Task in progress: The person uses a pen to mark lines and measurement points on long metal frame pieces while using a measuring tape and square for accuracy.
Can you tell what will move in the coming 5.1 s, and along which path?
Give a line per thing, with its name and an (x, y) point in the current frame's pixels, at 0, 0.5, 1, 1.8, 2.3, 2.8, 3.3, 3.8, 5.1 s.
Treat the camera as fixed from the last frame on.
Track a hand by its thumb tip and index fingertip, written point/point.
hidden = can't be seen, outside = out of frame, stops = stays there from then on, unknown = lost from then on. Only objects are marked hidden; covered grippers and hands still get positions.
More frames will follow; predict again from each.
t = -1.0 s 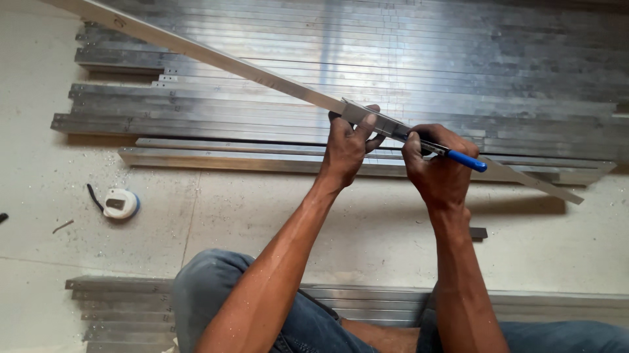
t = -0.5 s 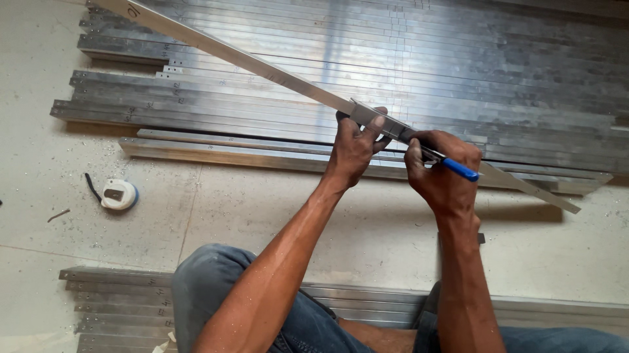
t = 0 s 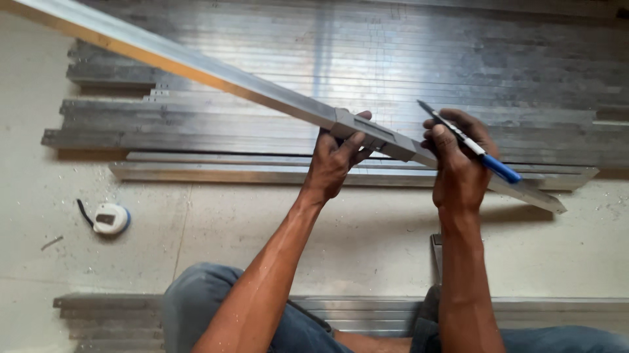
long aluminium square tube: (324, 117) (324, 120) (326, 119) (329, 119) (327, 119) (329, 119) (322, 159) (339, 182) (353, 135)
pen with blue cap: (470, 143) (432, 103) (436, 107) (427, 91) (449, 115) (422, 88) (384, 176) (457, 163) (382, 211)
short slotted metal marking template: (374, 135) (375, 133) (376, 133) (381, 135) (378, 134) (377, 136) (354, 162) (431, 128) (357, 205)
left hand: (363, 134)/(363, 120) (365, 135)/(362, 114) (366, 136)/(361, 114) (368, 139)/(371, 118) (365, 137)/(362, 115) (365, 139)/(364, 118) (310, 150)/(318, 151) (328, 177)/(337, 181) outside
right hand: (439, 127)/(442, 115) (399, 107)/(393, 113) (403, 109)/(401, 108) (399, 102)/(394, 106) (421, 126)/(421, 123) (396, 97)/(392, 101) (386, 174)/(375, 153) (440, 149)/(444, 135) (370, 206)/(369, 197)

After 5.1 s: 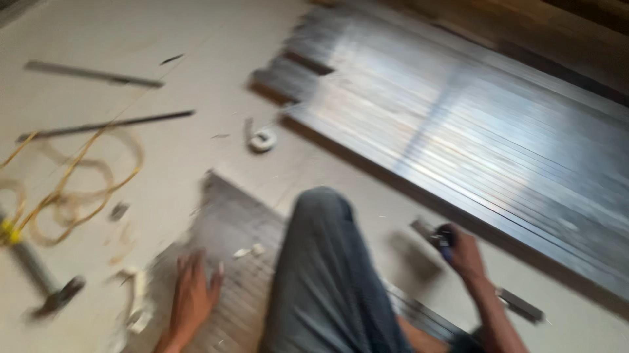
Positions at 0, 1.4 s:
pen with blue cap: (445, 245) (392, 166)
short slotted metal marking template: (426, 230) (382, 178)
left hand: (224, 266)/(207, 246) (239, 307)/(219, 283)
right hand: (438, 236)/(439, 230) (386, 164)/(389, 164)

